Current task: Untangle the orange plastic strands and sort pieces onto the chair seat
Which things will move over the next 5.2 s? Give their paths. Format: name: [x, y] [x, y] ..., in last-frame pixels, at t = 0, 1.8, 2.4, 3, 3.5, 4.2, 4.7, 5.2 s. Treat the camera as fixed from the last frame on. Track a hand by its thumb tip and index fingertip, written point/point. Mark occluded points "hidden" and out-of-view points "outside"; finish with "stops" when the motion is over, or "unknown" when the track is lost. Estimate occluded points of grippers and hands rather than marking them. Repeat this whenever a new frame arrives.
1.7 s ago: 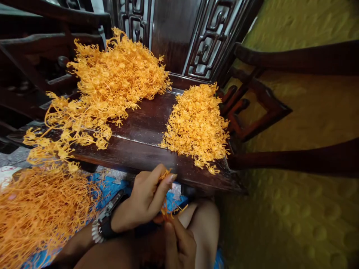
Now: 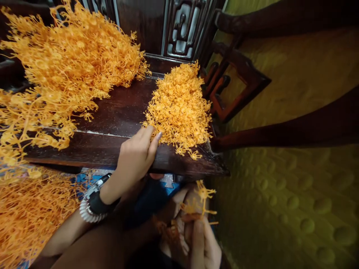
branched orange plastic stem: hidden [181, 205] [172, 181] [156, 186] [187, 209] [185, 194] [182, 205] [195, 226]
small orange plastic flower piece: hidden [130, 147] [143, 149] [143, 149] hidden hidden hidden hidden
small orange plastic flower piece: hidden [173, 205] [164, 177] [153, 171] [147, 152] hidden hidden hidden
left hand: [158, 135]/[155, 138] [124, 147]/[138, 143] [164, 169]/[163, 182] [149, 162]/[153, 172] [154, 147]/[154, 152] [169, 151]/[158, 123] [184, 156]/[166, 116] [193, 182]/[199, 161]

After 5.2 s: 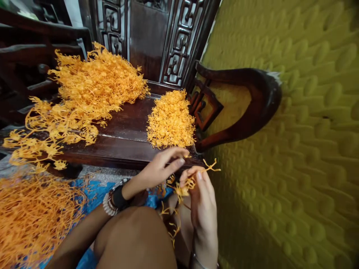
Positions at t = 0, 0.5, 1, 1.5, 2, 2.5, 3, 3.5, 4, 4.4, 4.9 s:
branched orange plastic stem: [185, 185] [176, 177] [170, 184] [157, 181] [149, 180] [155, 180] [160, 180] [159, 175] [161, 175] [158, 174] [134, 167]
small orange plastic flower piece: hidden [187, 170] [202, 175] [199, 177] [177, 177] [172, 176] [172, 173] hidden hidden hidden [171, 197]
left hand: [183, 160]/[187, 152] [182, 185]/[170, 191] [173, 194]/[177, 204] [163, 163]/[164, 166] [150, 157]/[155, 154] [161, 174]/[162, 160] [164, 186]/[163, 180] [163, 169]/[154, 181] [162, 165]/[161, 176] [161, 163]/[158, 176] [138, 145]/[138, 160]
right hand: [198, 170]/[190, 174] [182, 170]/[177, 174] [199, 171]/[193, 167] [201, 171]/[198, 174] [180, 173]/[178, 172] [173, 169]/[170, 166] [175, 168]/[176, 168] [165, 170]/[162, 171] [160, 174]/[159, 183] [163, 179]/[160, 190] [166, 190]/[166, 204]

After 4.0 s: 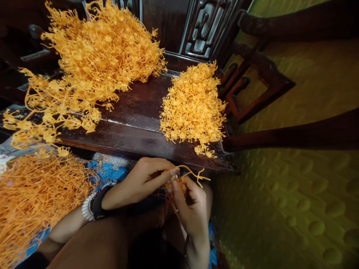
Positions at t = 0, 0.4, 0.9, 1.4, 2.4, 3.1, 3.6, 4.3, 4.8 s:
branched orange plastic stem: [175, 182] [171, 181] [138, 172] [155, 166] [152, 155] [153, 156] [152, 159] [141, 149] [140, 147]
small orange plastic flower piece: hidden hidden [186, 211] [186, 183] hidden hidden hidden hidden hidden
small orange plastic flower piece: hidden hidden [121, 162] [155, 172] [157, 167] [162, 169] [163, 173] [197, 146] [209, 136]
left hand: [177, 170]/[174, 182] [176, 169]/[171, 184] [145, 142]/[144, 161] [159, 154]/[162, 158] [159, 156]/[160, 158] [162, 159]/[165, 160] [161, 161]/[164, 164] [150, 147]/[157, 148] [149, 146]/[155, 148]
right hand: [174, 180]/[171, 189] [177, 188]/[171, 198] [180, 203]/[179, 217] [181, 180]/[176, 185] [157, 168]/[157, 168] [164, 167]/[156, 173] [164, 171]/[159, 183] [199, 145]/[194, 140] [207, 137]/[208, 132]

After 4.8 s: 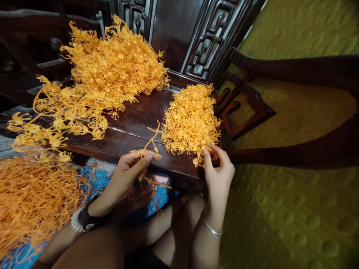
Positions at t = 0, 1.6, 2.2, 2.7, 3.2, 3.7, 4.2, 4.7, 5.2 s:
branched orange plastic stem: [144, 157] [147, 174] [166, 193] [174, 192] [186, 208] [180, 208] [183, 236] [210, 208] [217, 208]
small orange plastic flower piece: hidden hidden [158, 183] [149, 181] [160, 194] [156, 182] [126, 159] hidden hidden
left hand: [152, 156]/[158, 158] [140, 147]/[165, 146] [159, 172]/[162, 187] [156, 172]/[159, 180] [157, 176]/[144, 198] [152, 169]/[146, 184] [119, 154]/[116, 173] [169, 138]/[174, 134] [174, 143]/[177, 137]
right hand: [204, 150]/[205, 146] [158, 187]/[153, 191] [184, 189]/[178, 189] unknown

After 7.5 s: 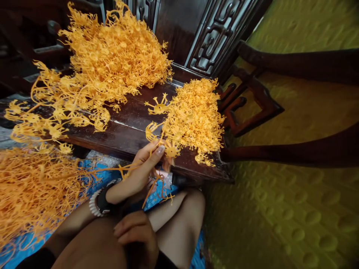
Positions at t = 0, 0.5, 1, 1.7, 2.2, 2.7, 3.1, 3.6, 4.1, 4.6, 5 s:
branched orange plastic stem: [141, 166] [145, 164] [158, 171] [158, 172] [162, 180] [147, 161] [145, 158] [141, 151] [149, 166] [150, 168] [145, 167]
small orange plastic flower piece: [172, 150] [175, 157] [183, 170] [182, 174] [184, 181] [186, 200] [225, 149] hidden hidden hidden hidden
small orange plastic flower piece: hidden hidden hidden hidden hidden hidden hidden hidden [187, 156] [191, 165] [182, 168]
left hand: [165, 145]/[167, 153] [168, 149]/[169, 165] [180, 165]/[180, 177] [182, 163]/[181, 173] [186, 161]/[185, 172] [171, 138]/[169, 154] [171, 143]/[170, 154] [162, 132]/[163, 146] [175, 162]/[175, 164] [190, 168]/[191, 162] [185, 157]/[184, 158]
right hand: outside/[113, 240] [176, 200]/[176, 194] [185, 172]/[184, 177] [180, 175]/[179, 185] [184, 182]/[183, 191] [187, 196]/[183, 207] [223, 154]/[226, 152] [214, 143]/[215, 143] [185, 160]/[185, 155] [187, 170]/[185, 170] [180, 170]/[177, 179]

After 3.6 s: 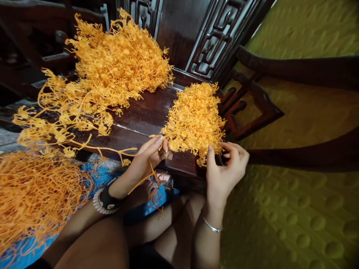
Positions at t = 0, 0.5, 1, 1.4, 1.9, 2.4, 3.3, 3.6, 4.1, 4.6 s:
branched orange plastic stem: [143, 155] [151, 171] [152, 173] [147, 171] [128, 149] [139, 154] [137, 159] [141, 165] [136, 165] [134, 164]
small orange plastic flower piece: hidden [188, 161] [193, 170] [184, 173] [168, 189] [209, 154] hidden hidden hidden hidden
small orange plastic flower piece: hidden hidden hidden hidden [147, 151] [168, 156] [169, 157] [167, 166] [159, 187] [159, 197]
left hand: [164, 136]/[164, 150] [176, 167]/[176, 169] [192, 173]/[193, 166] [186, 161]/[185, 163] [149, 127]/[150, 137] [162, 138]/[162, 140] [162, 142]/[162, 137] [170, 151]/[174, 150] [163, 141]/[161, 156] [164, 141]/[158, 160]
right hand: [215, 147]/[216, 147] [187, 165]/[186, 160] [188, 175]/[187, 175] [182, 174]/[179, 184] [171, 188]/[163, 203] [209, 156]/[202, 161] [171, 163]/[174, 160] [163, 168]/[161, 179] [154, 187]/[155, 203] [156, 199]/[152, 211]

